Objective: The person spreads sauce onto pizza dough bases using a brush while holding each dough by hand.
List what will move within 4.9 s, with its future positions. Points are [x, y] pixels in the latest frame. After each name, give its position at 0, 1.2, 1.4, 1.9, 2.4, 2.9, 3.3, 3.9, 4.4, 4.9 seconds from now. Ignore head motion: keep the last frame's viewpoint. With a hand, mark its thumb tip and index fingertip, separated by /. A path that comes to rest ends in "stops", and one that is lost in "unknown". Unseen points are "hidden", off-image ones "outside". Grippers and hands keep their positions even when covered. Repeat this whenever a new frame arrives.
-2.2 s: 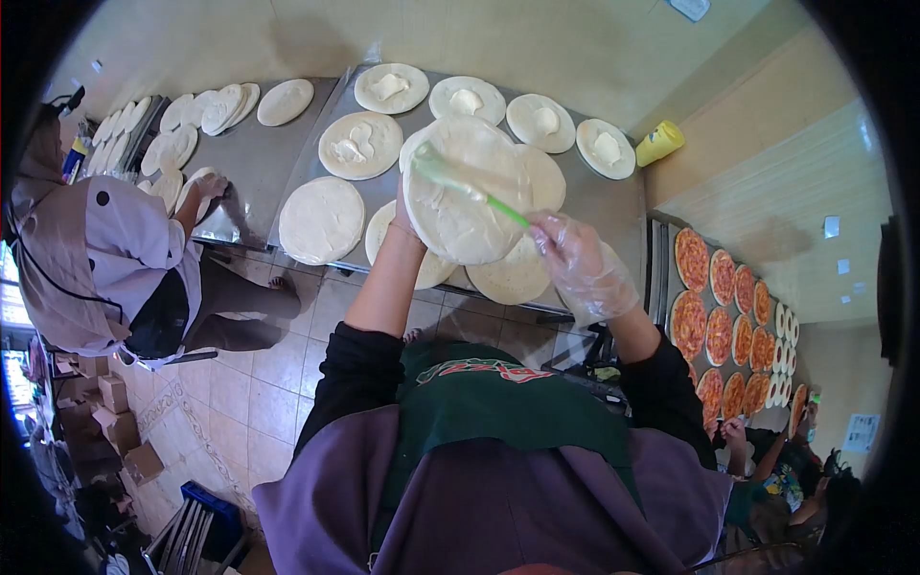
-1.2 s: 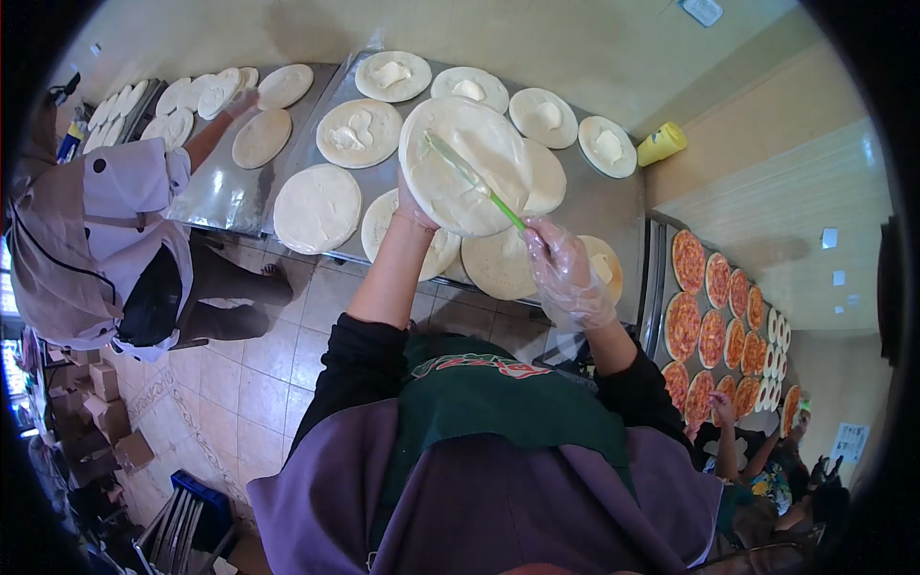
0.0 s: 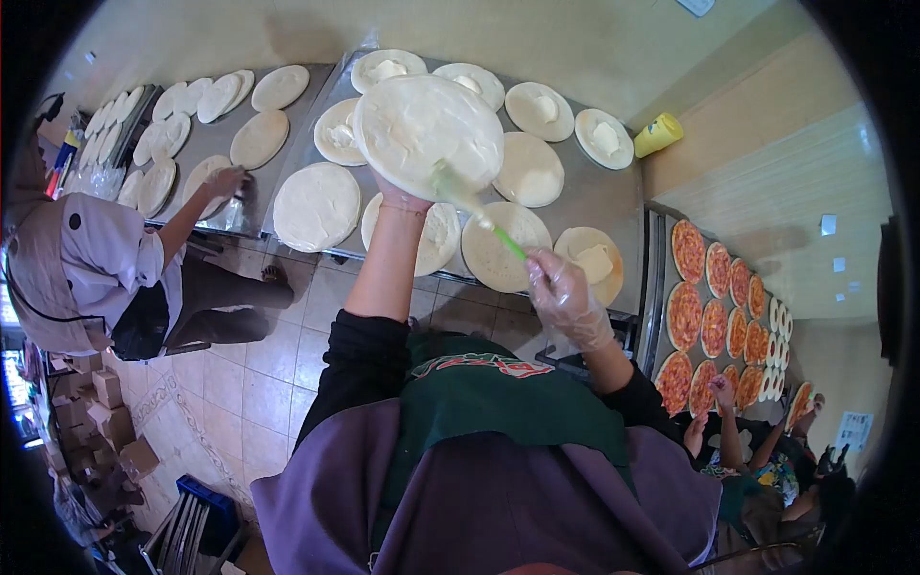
green-handled spatula brush: [483, 218] [448, 212] [506, 178] [530, 189] [576, 155] [651, 214] [695, 245] [682, 221] [693, 240] [698, 251]
pizza base with white sauce: [428, 137] [399, 113] [414, 115] [464, 118] [565, 158] [622, 188] [619, 192] stops
left hand: [374, 125]/[410, 100] [374, 126]/[410, 102] [388, 126]/[423, 106] [443, 114]/[473, 103] unknown
right hand: [534, 262]/[529, 253] [491, 260]/[484, 252] [524, 239]/[521, 235] [550, 246]/[544, 239] [600, 203]/[595, 199] [661, 255]/[656, 249] [697, 277]/[689, 273] [688, 257]/[680, 253] [697, 269]/[689, 265] [702, 279]/[694, 275]

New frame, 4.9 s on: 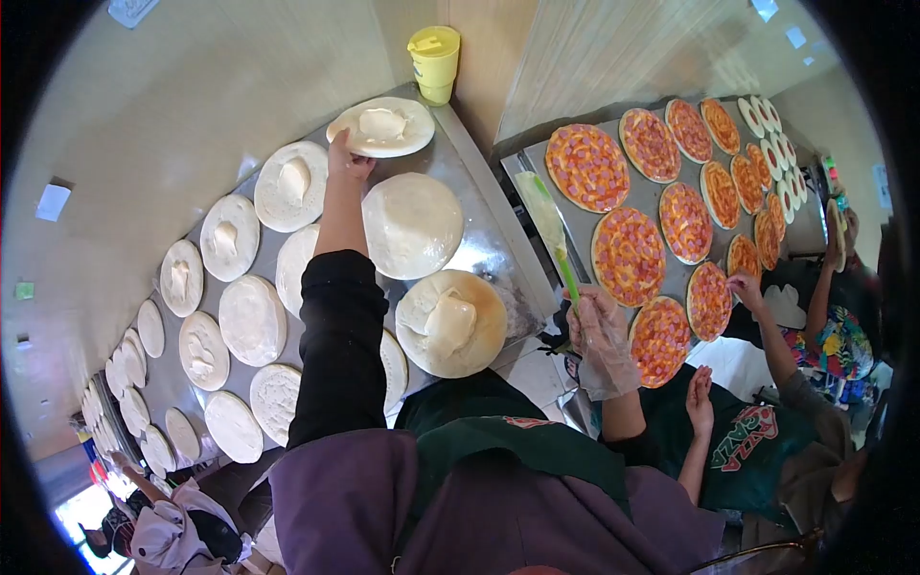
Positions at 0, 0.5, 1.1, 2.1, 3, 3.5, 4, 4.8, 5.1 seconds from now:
green-handled spatula brush: [556, 247] [509, 225] [388, 344] [303, 381] [319, 378] [330, 364] [332, 342] [276, 418] [281, 385]
pizza base with white sauce: [381, 126] [356, 160] [350, 282] [276, 277] [293, 278] [298, 284] [302, 296] [308, 299] [327, 301]
left hand: [348, 131]/[356, 135] [290, 196]/[318, 156] [282, 304]/[309, 270] [236, 322]/[250, 285] [246, 328]/[260, 287] [247, 335]/[255, 295] [241, 348]/[254, 307] [244, 342]/[263, 304] [246, 340]/[273, 301]
right hand: [582, 298]/[567, 295] [539, 291]/[530, 282] [446, 388]/[440, 378] [358, 430]/[355, 420] [372, 423]/[369, 415] [388, 416]/[383, 407] [386, 400]/[387, 388] [337, 448]/[327, 438] [349, 427]/[337, 414]

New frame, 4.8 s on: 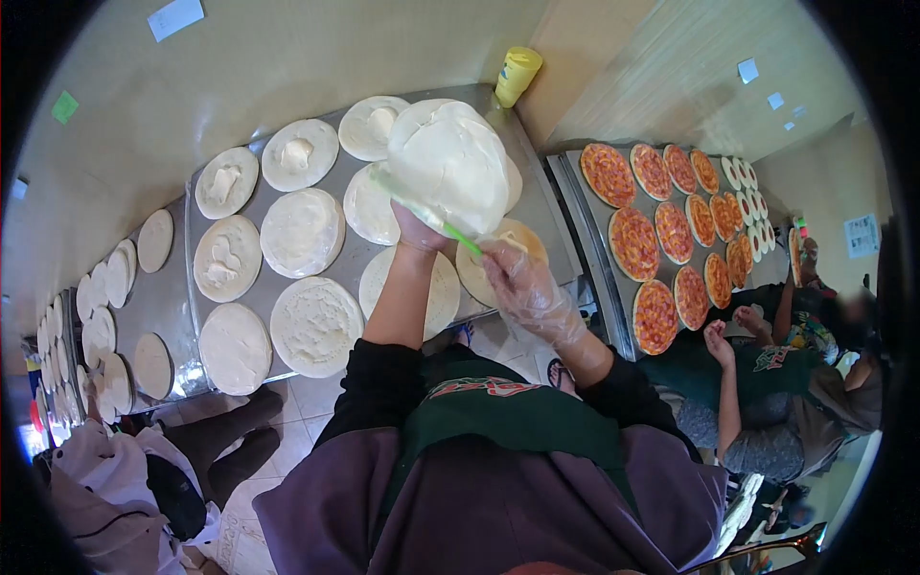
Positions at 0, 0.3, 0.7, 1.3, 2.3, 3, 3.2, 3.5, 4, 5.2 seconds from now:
green-handled spatula brush: [433, 220] [442, 198] [489, 156] [455, 181] [472, 204] [489, 221] [466, 271] [457, 255] [499, 198] [484, 268]
pizza base with white sauce: [447, 168] [461, 176] [456, 179] [457, 182] [470, 188] [464, 189] [448, 190] [442, 196] [413, 186] [395, 163]
left hand: [398, 168]/[437, 141] [401, 167]/[440, 146] [392, 168]/[430, 144] [394, 167]/[435, 149] [406, 163]/[452, 148] [400, 158]/[442, 136] [385, 160]/[423, 136] [375, 167]/[415, 141] [339, 170]/[390, 140] [326, 171]/[378, 128]
right hand: [492, 252]/[487, 239] [498, 243]/[492, 229] [521, 208]/[520, 200] [513, 218]/[508, 206] [533, 246]/[528, 233] [544, 259]/[538, 247] [531, 292]/[521, 280] [524, 286]/[520, 275] [543, 250]/[540, 244] [531, 305]/[528, 294]

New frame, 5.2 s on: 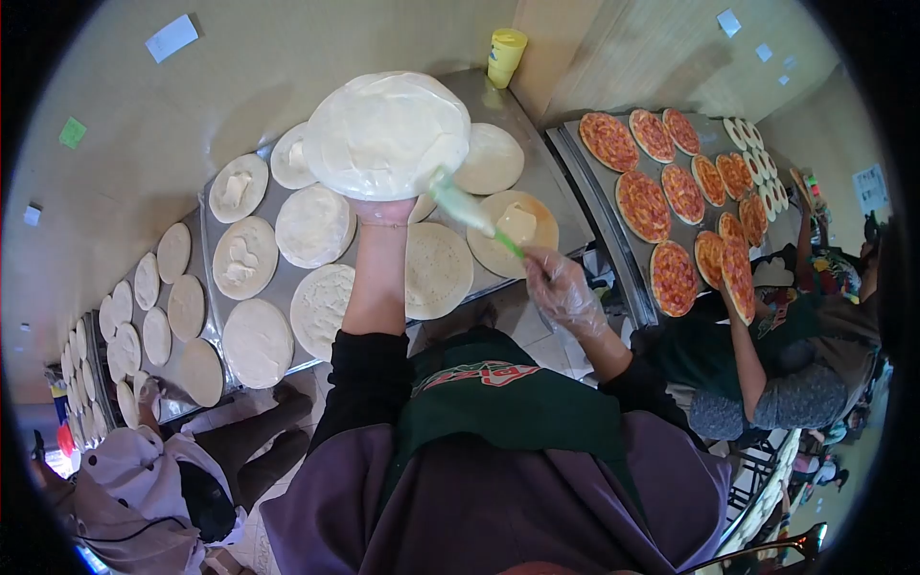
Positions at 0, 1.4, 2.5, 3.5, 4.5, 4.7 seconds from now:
green-handled spatula brush: [484, 226] [511, 212] [581, 147] [520, 124] [529, 138] [505, 139]
pizza base with white sauce: [388, 135] [415, 135] [480, 116] [502, 159] hidden hidden
left hand: [325, 149]/[369, 106] [352, 145]/[395, 109] [440, 106]/[470, 91] [466, 147]/[492, 136] unknown
right hand: [535, 257]/[531, 246] [559, 252]/[554, 245] [625, 182]/[621, 175] [560, 165]/[556, 160] [555, 185]/[551, 176] [542, 182]/[535, 173]

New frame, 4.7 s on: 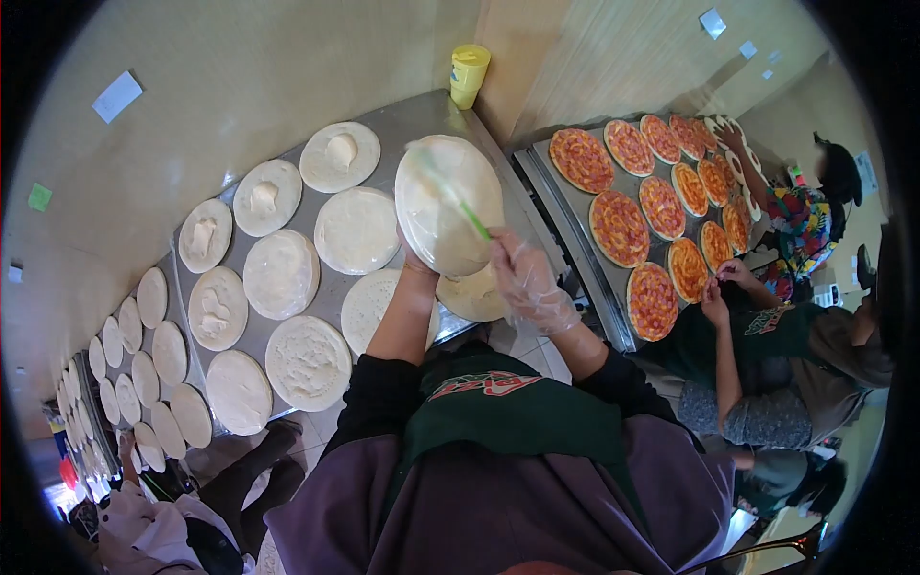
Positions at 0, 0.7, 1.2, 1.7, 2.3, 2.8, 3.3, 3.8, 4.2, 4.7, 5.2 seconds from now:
green-handled spatula brush: [454, 200] [439, 201] [418, 217] [457, 182] [469, 208] [459, 199] [461, 227] [424, 273] [442, 225] [465, 193] [488, 193]
pizza base with white sauce: hidden hidden hidden [446, 211] [442, 208] [452, 218] [429, 219] [413, 206] [409, 200] [402, 193] [394, 189]
right hand: [496, 247]/[489, 236] [498, 238]/[492, 232] [490, 247]/[482, 236] [518, 217]/[513, 209] [509, 256]/[505, 247] [515, 246]/[509, 235] [526, 247]/[521, 236] [491, 278]/[482, 270] [499, 256]/[493, 249] [520, 234]/[514, 225] [536, 238]/[528, 230]

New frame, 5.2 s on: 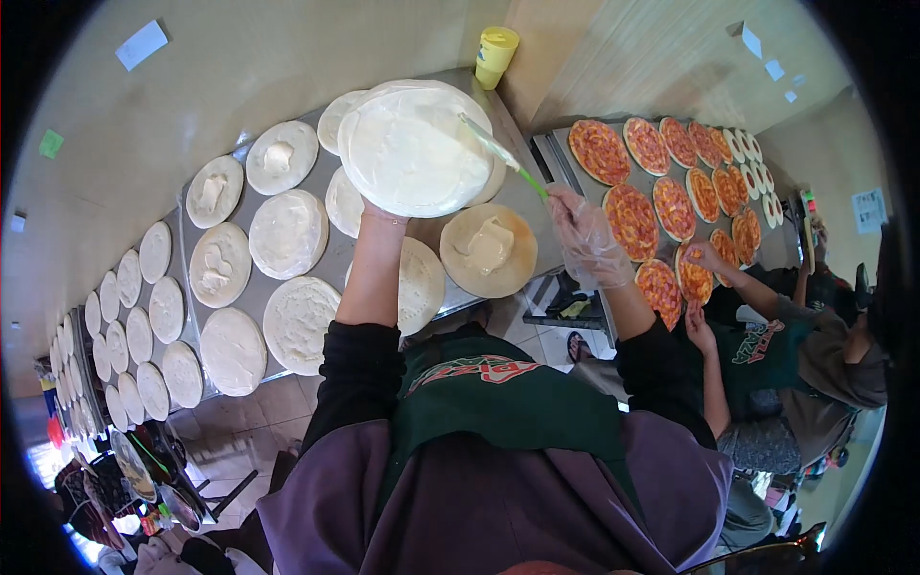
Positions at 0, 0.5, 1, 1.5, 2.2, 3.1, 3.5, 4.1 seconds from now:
green-handled spatula brush: [510, 161] [514, 175] [506, 179] [480, 199] [419, 234] [554, 171] [574, 207] [598, 205]
pizza base with white sauce: [417, 148] [404, 143] [399, 138] [381, 135] [386, 143] [441, 136] [443, 116] [452, 97]
left hand: [363, 135]/[399, 111] [353, 135]/[391, 107] [346, 136]/[386, 104] [344, 148]/[372, 112] [365, 162]/[389, 133] [396, 137]/[424, 117] [406, 114]/[428, 97] [420, 100]/[433, 82]
right hand: [554, 210]/[547, 202] [552, 227]/[547, 216] [540, 232]/[535, 226] [510, 259]/[505, 250] [471, 275]/[466, 265] [594, 214]/[590, 216] [599, 242]/[590, 251] [621, 234]/[613, 244]

